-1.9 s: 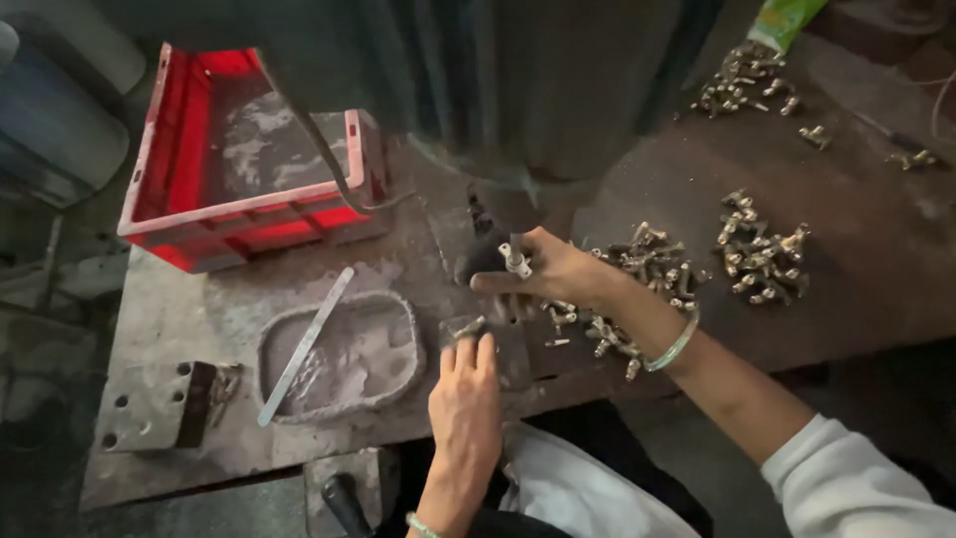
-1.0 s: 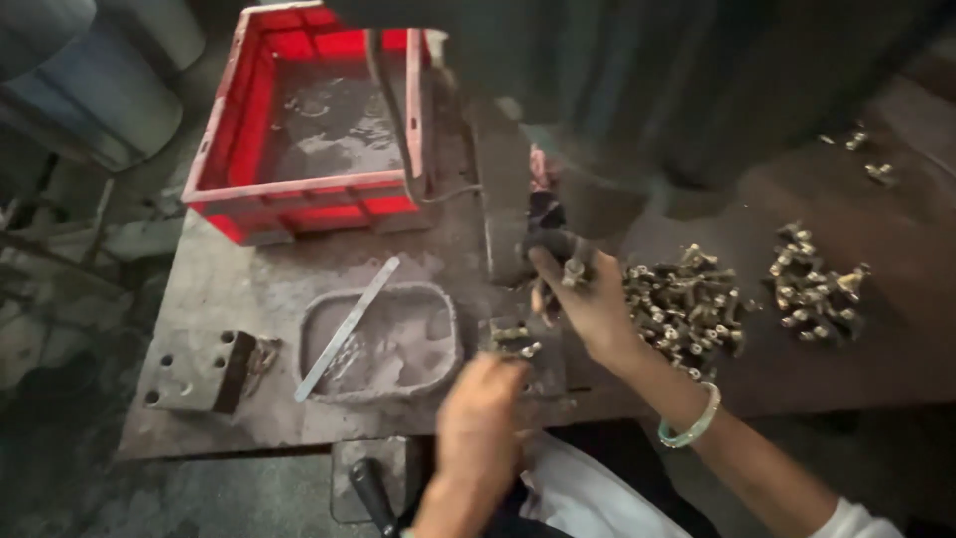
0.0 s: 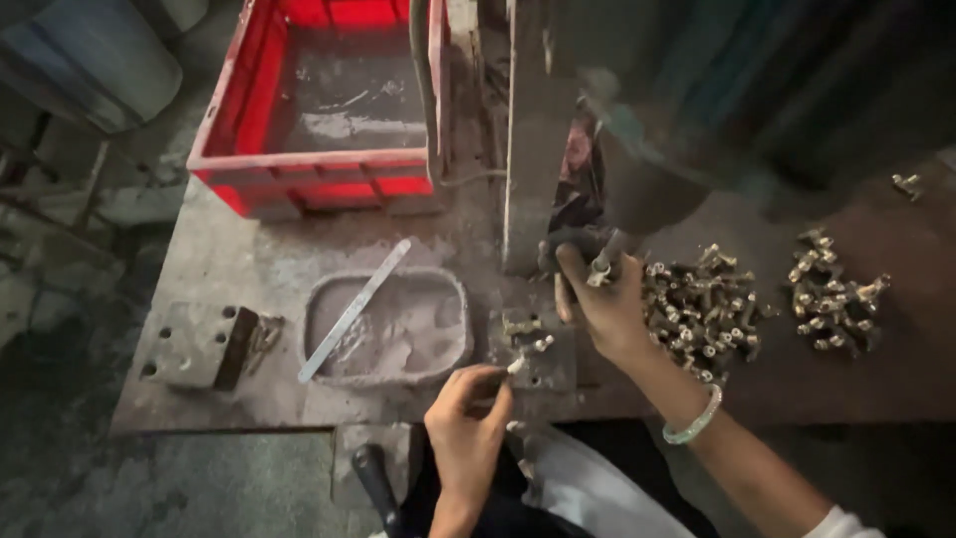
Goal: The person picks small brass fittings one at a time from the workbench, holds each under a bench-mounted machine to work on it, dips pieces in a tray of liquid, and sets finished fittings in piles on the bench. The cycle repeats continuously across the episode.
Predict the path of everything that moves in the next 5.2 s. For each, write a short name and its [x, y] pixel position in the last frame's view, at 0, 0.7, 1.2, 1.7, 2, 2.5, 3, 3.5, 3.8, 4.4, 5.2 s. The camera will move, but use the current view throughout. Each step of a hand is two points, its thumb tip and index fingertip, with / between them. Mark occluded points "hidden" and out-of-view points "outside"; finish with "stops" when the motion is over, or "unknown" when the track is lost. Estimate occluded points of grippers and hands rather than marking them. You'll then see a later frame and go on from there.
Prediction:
dark gripping rag: [575, 247] [587, 235] [588, 237] [580, 246] [577, 296] [585, 307] [596, 320] [584, 256] [589, 246] [608, 246] [583, 254]
brass valve fitting: [602, 269] [612, 258] [611, 260] [606, 262] [598, 306] hidden hidden hidden hidden hidden hidden
brass T-shaped fitting: [521, 326] [521, 326] [514, 333] [543, 296] [537, 306] [529, 319] stops
brass valve fitting: [538, 345] [538, 345] [538, 345] [538, 345] [538, 345] [538, 345] [581, 333] [634, 257] [626, 263] [659, 261] [646, 256]
left hand: [507, 383]/[500, 369] [520, 364]/[520, 341] [529, 354]/[520, 324] [562, 318]/[535, 266] [565, 335]/[582, 296] [511, 442]/[516, 419] [585, 335]/[571, 310] [573, 361]/[557, 323] [671, 371]/[691, 333] [667, 273]/[663, 257] [638, 406]/[631, 366]
right hand: [564, 249]/[557, 255] [575, 239]/[576, 254] [574, 241]/[574, 262] [567, 253]/[559, 252] [583, 296]/[592, 277] [601, 425]/[583, 380] [577, 350]/[568, 318] [589, 245]/[590, 263] [591, 235]/[592, 263] [586, 241]/[586, 274] [571, 268]/[567, 281]

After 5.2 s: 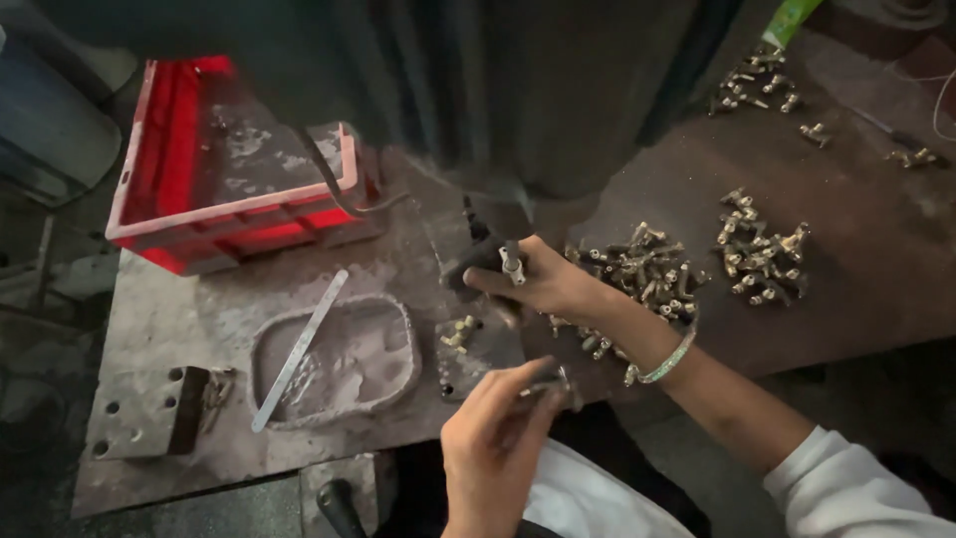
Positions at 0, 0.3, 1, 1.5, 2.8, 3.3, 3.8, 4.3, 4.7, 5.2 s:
dark gripping rag: [478, 266] [482, 257] [485, 253] [484, 251] [478, 248] [488, 248] [487, 247] [485, 253] [474, 258] hidden
brass T-shaped fitting: [459, 333] [459, 333] [459, 333] [459, 333] [459, 333] [459, 333] [459, 333] [459, 336] [472, 272] [454, 328]
brass valve fitting: [512, 263] [504, 265] [489, 274] [457, 276] [466, 279] [475, 271] [483, 272] [476, 269] [480, 247] [506, 336]
brass valve fitting: [556, 387] [499, 378] [472, 364] stops
left hand: [551, 401]/[541, 364] [505, 412]/[516, 361] [485, 410]/[492, 399] [390, 352]/[392, 338] [388, 385]/[349, 373] unknown
right hand: [467, 283]/[470, 295] [467, 287]/[472, 289] [475, 252]/[480, 264] [467, 255]/[460, 260] [468, 255]/[474, 276] [473, 251]/[474, 264] [474, 251]/[470, 259] [470, 257]/[467, 269] [483, 298]/[486, 261] [546, 384]/[538, 344]

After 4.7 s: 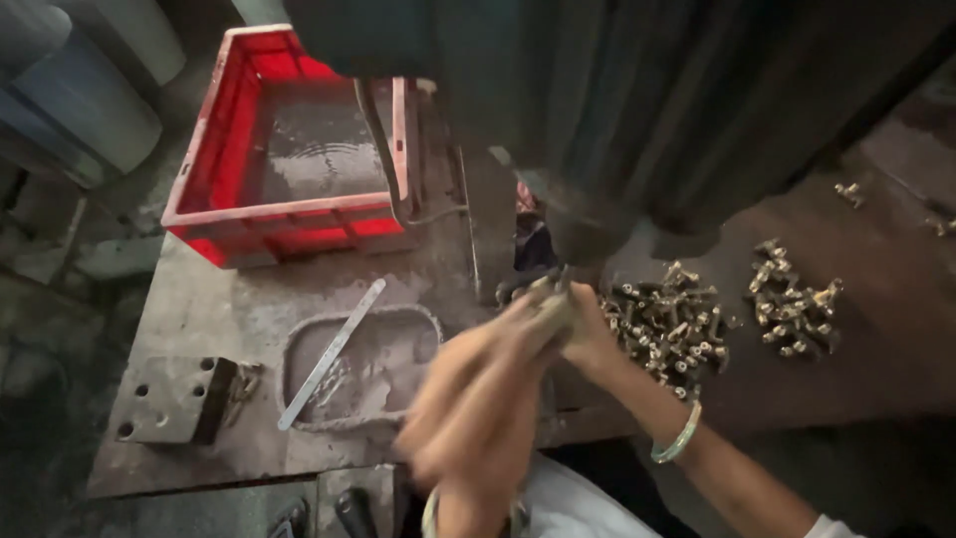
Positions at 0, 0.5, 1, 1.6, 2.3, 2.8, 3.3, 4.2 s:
dark gripping rag: [527, 287] hidden hidden [586, 341] [585, 317] [591, 318] [582, 312] [590, 301]
brass T-shaped fitting: [547, 305] [495, 354] stops
brass valve fitting: [560, 282] [569, 371] hidden hidden hidden hidden hidden hidden
brass valve fitting: [526, 393] [526, 393] [526, 393] [559, 340] [575, 300] [576, 303] stops
left hand: [541, 333]/[527, 287] [566, 414]/[555, 385] [463, 393]/[451, 356] [562, 367]/[546, 329] [618, 375]/[608, 375] [607, 368]/[600, 358] [573, 407]/[584, 404] [542, 404]/[546, 371]
right hand: [532, 328]/[539, 291] [580, 421]/[577, 379] [716, 394]/[727, 385] [572, 364]/[560, 336] [566, 326]/[557, 321] [568, 328]/[559, 316] [568, 331]/[563, 326] [577, 322]/[559, 310]

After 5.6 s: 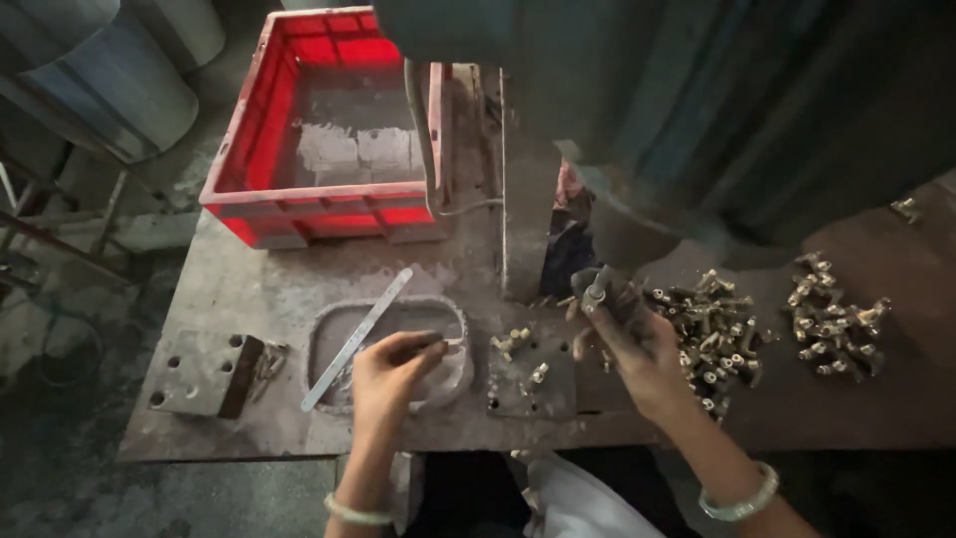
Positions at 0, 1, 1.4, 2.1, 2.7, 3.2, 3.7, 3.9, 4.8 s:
dark gripping rag: [612, 297] [609, 296] [616, 303] [603, 330] [575, 378] [610, 322] [616, 307] [608, 313] [638, 296]
brass valve fitting: [595, 291] [588, 289] [591, 295] [584, 318] hidden hidden hidden hidden hidden
brass valve fitting: [536, 377] [536, 377] [536, 377] [536, 377] [536, 377] [588, 307] [595, 288] [584, 299] [606, 302]
left hand: [440, 351]/[439, 336] [508, 378]/[502, 357] [528, 367]/[522, 337] [562, 361]/[579, 324] [419, 336]/[409, 308] [593, 333]/[580, 299] [625, 390]/[629, 364] [657, 343]/[652, 314] [601, 416]/[620, 377]
right hand: [591, 314]/[578, 296] [593, 308]/[580, 302] [593, 318]/[583, 304] [591, 357]/[583, 336] [606, 422]/[594, 401] [597, 339]/[589, 322] [594, 314]/[582, 312] [587, 309]/[637, 289] [624, 314]/[601, 306]

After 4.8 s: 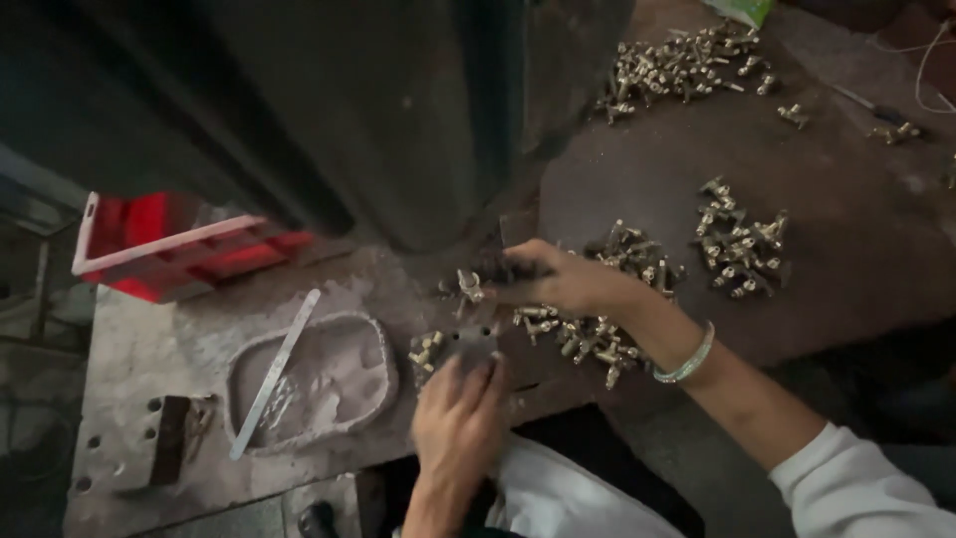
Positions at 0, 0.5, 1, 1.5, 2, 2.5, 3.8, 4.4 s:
dark gripping rag: [505, 272] [493, 267] [492, 281] [485, 284] [485, 296] [483, 281] [492, 291] [508, 340]
brass valve fitting: [469, 287] [458, 277] [463, 274] [452, 278] [452, 285] [450, 274] [452, 278] [476, 337]
small brass pin: hidden hidden hidden hidden [366, 357] [440, 378] hidden hidden
left hand: [491, 398]/[496, 357] [513, 367]/[517, 342] [552, 377]/[554, 355] [344, 371]/[341, 356] [356, 374]/[357, 366] [445, 399]/[433, 384] [432, 369]/[413, 342] [418, 344]/[415, 314]
right hand: [491, 294]/[475, 290] [488, 292]/[484, 274] [478, 301]/[479, 291] [466, 296]/[457, 297] [470, 302]/[461, 299] [464, 296]/[454, 294] [468, 295]/[462, 301] [497, 344]/[496, 324]

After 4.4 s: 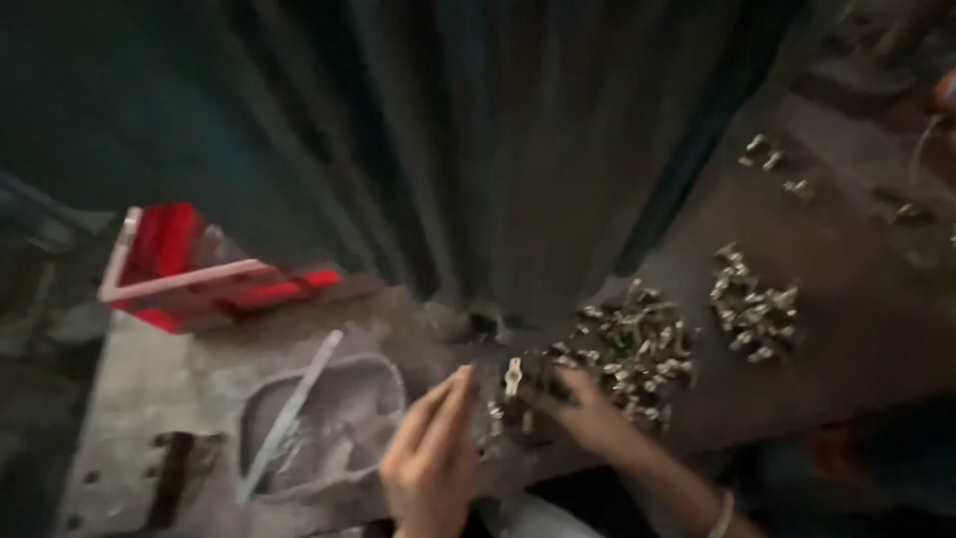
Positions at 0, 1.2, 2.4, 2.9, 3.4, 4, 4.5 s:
dark gripping rag: [542, 383] [556, 326] [545, 306] [543, 325] [536, 323] stops
brass valve fitting: [494, 418] [526, 312] [522, 325] [526, 320] [526, 318] [518, 317] [506, 322]
brass valve fitting: hidden hidden [582, 422] [530, 409] [489, 399] stops
left hand: [471, 381]/[473, 350] [519, 341]/[504, 305] [555, 436]/[559, 398] [485, 426]/[477, 383] [617, 339]/[616, 323] [401, 404]/[395, 383] [391, 407]/[391, 392]
right hand: [531, 385]/[531, 365] [541, 335]/[532, 322] [557, 330]/[531, 306] [524, 339]/[516, 328] [521, 339]/[537, 320] [523, 337]/[513, 336] [519, 337]/[504, 333]

